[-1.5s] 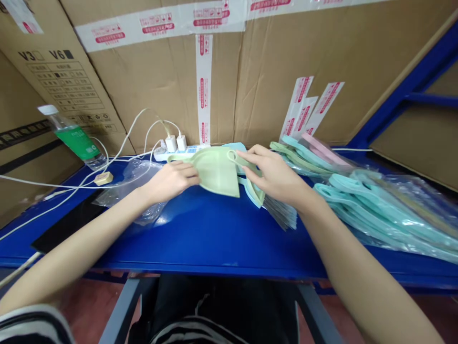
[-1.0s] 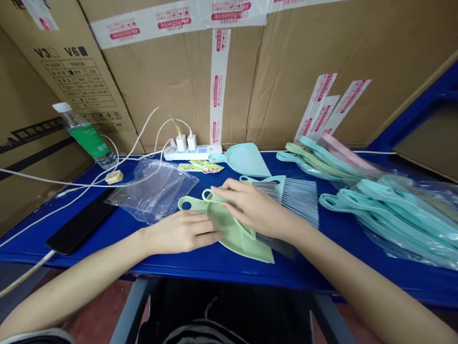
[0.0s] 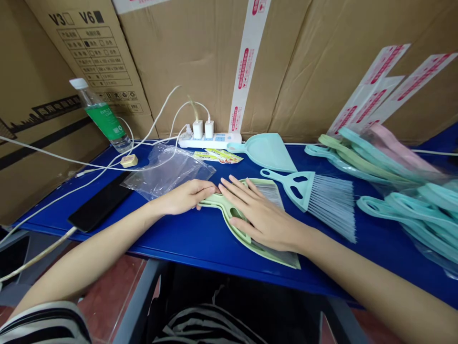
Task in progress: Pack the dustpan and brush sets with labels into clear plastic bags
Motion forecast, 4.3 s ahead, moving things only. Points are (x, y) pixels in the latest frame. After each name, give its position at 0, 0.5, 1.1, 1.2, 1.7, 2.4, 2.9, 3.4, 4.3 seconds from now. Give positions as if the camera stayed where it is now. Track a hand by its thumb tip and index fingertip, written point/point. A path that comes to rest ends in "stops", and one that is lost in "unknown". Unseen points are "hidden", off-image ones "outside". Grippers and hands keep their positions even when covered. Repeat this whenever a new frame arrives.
light green dustpan: (250, 227) (251, 228) (252, 229) (252, 229) (252, 230) (243, 223) stops
light green hand brush: (254, 220) (253, 221) (254, 222) (254, 222) (254, 222) (240, 219) (235, 215) stops
yellow printed label card: (223, 157) (223, 157) (223, 157) (223, 157) (223, 157) (223, 157) (235, 157) (235, 166) (262, 215)
left hand: (218, 192)/(213, 203) (220, 199)/(225, 203) (222, 203)/(223, 202) (222, 204)/(223, 202) (222, 205)/(221, 204) (205, 200)/(206, 202) (228, 166)/(229, 165) (228, 169)/(229, 174) (257, 245)/(260, 241)
right hand: (224, 221)/(212, 187) (226, 226)/(219, 185) (227, 225)/(218, 186) (226, 225)/(219, 187) (224, 230)/(213, 192) (236, 212)/(230, 182) (261, 189)/(249, 181) (287, 187)/(268, 183) (253, 201)/(249, 198)

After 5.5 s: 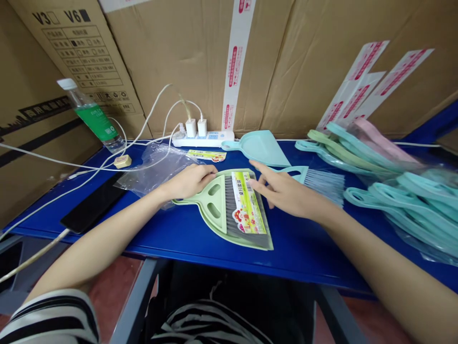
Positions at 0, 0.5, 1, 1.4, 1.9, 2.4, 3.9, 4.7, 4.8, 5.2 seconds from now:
light green dustpan: (229, 207) (233, 196) (245, 182) (249, 180) (241, 186) (244, 181) (231, 183) (224, 184) stops
light green hand brush: (226, 204) (229, 193) (241, 179) (243, 176) (236, 182) (239, 178) (227, 180) (221, 180) stops
yellow printed label card: (247, 203) (246, 189) (258, 176) (262, 173) (254, 178) (259, 174) (242, 177) (233, 181) stops
clear plastic bag: (157, 170) (157, 170) (163, 183) (170, 185) (183, 188) (188, 183) (201, 183) (207, 183) stops
left hand: (214, 175)/(216, 183) (206, 163)/(204, 174) (181, 173)/(172, 179) (187, 165)/(189, 169) (208, 163)/(215, 165) (169, 164)/(173, 172) (184, 173)/(186, 164) (174, 171)/(180, 168) (173, 171)/(180, 169) (175, 168)/(183, 166)
right hand: (248, 180)/(243, 162) (246, 179)/(232, 156) (255, 171)/(246, 156) (258, 169)/(248, 153) (251, 173)/(240, 159) (254, 169)/(244, 154) (244, 173)/(236, 162) (239, 180)/(234, 166) stops

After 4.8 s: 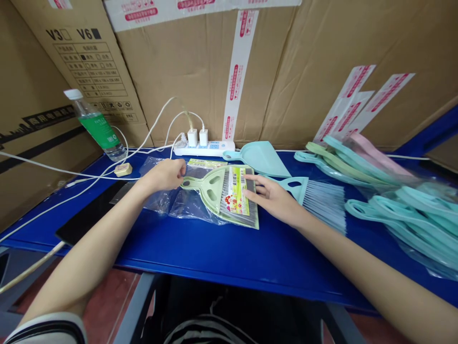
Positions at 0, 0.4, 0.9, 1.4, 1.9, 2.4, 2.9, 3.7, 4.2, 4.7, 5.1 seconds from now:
light green dustpan: (225, 194) (224, 194) (216, 192) (206, 189) (221, 201) (226, 206) (226, 201) (228, 196) stops
light green hand brush: (222, 190) (221, 189) (212, 189) (202, 185) (218, 196) (222, 199) (223, 195) (225, 190) stops
yellow printed label card: (236, 191) (234, 192) (226, 192) (216, 190) (229, 206) (232, 214) (228, 207) (239, 199) (237, 201) (234, 200) (232, 199)
clear plastic bag: (211, 194) (213, 195) (214, 196) (213, 193) (224, 210) (230, 216) (231, 212) (233, 206) stops
left hand: (176, 180)/(182, 178) (177, 178)/(185, 175) (170, 175)/(180, 179) (166, 169)/(175, 171) (187, 165)/(198, 171) (197, 171)/(199, 166) (207, 174)/(211, 163) (223, 233)/(240, 218) (216, 227)/(234, 218) (212, 220)/(232, 216) (213, 217)/(229, 216)
right hand: (241, 191)/(236, 177) (241, 191)/(236, 177) (238, 201)/(232, 184) (240, 206)/(230, 191) (254, 198)/(240, 177) (261, 201)/(245, 182) (268, 211)/(249, 189) (269, 213)/(252, 192) (271, 216)/(249, 193) (269, 217)/(248, 196) (270, 216)/(245, 201)

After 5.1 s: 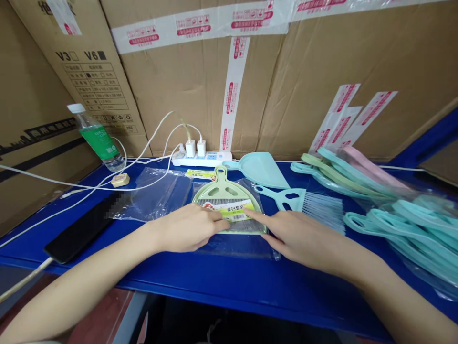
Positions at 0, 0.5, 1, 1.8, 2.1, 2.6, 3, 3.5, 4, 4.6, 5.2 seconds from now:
left hand: (210, 231)/(226, 229) (225, 229)/(230, 225) (216, 232)/(228, 222) (215, 227)/(225, 225) (223, 233)/(232, 230) (200, 230)/(204, 191) (198, 225)/(211, 196) (198, 226)/(212, 208) (198, 225)/(209, 211) (212, 224)/(218, 226) (213, 222)/(213, 221)
right hand: (268, 230)/(242, 214) (253, 217)/(256, 228) (254, 218)/(256, 230) (256, 229)/(256, 239) (260, 229)/(262, 238) (246, 251)/(239, 194) (245, 239)/(235, 199) (242, 234)/(232, 201) (242, 227)/(230, 201) (246, 221)/(230, 201) (251, 221)/(229, 207)

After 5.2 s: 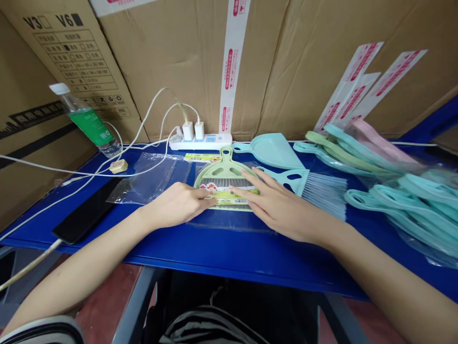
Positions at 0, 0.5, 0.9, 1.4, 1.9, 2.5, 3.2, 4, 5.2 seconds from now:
left hand: (211, 203)/(212, 202) (206, 200)/(207, 202) (208, 200)/(213, 197) (210, 202)/(213, 204) (203, 207)/(208, 215) (196, 207)/(202, 213) (203, 203)/(205, 205) (204, 203)/(204, 207) (191, 212)/(195, 217)
right hand: (249, 201)/(227, 188) (255, 206)/(227, 193) (243, 208)/(237, 204) (249, 201)/(245, 207) (257, 205)/(248, 216) (256, 214)/(247, 216) (256, 204)/(245, 206) (249, 199)/(239, 206) (255, 210)/(247, 216)

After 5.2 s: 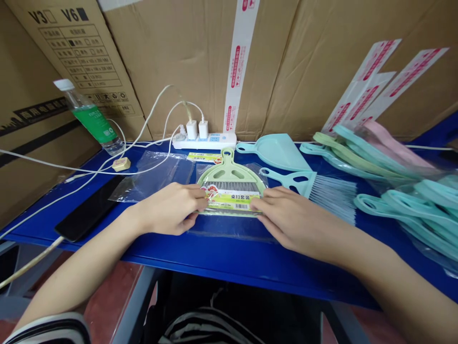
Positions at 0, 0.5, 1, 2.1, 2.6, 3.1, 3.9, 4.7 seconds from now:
clear plastic bag: (230, 200) (231, 200) (232, 200) (232, 192) (231, 192) (231, 189) stops
left hand: (194, 213)/(198, 218) (195, 218)/(218, 215) (178, 224)/(209, 217) (205, 200)/(200, 205) (205, 197)/(198, 204) (201, 197)/(201, 199) (211, 203)/(219, 203) (183, 207)/(210, 202)
right hand: (260, 212)/(252, 218) (264, 217)/(240, 218) (285, 217)/(254, 224) (266, 206)/(274, 220) (262, 202)/(272, 207) (265, 194)/(263, 193) (225, 231)/(216, 195) (254, 235)/(242, 199)

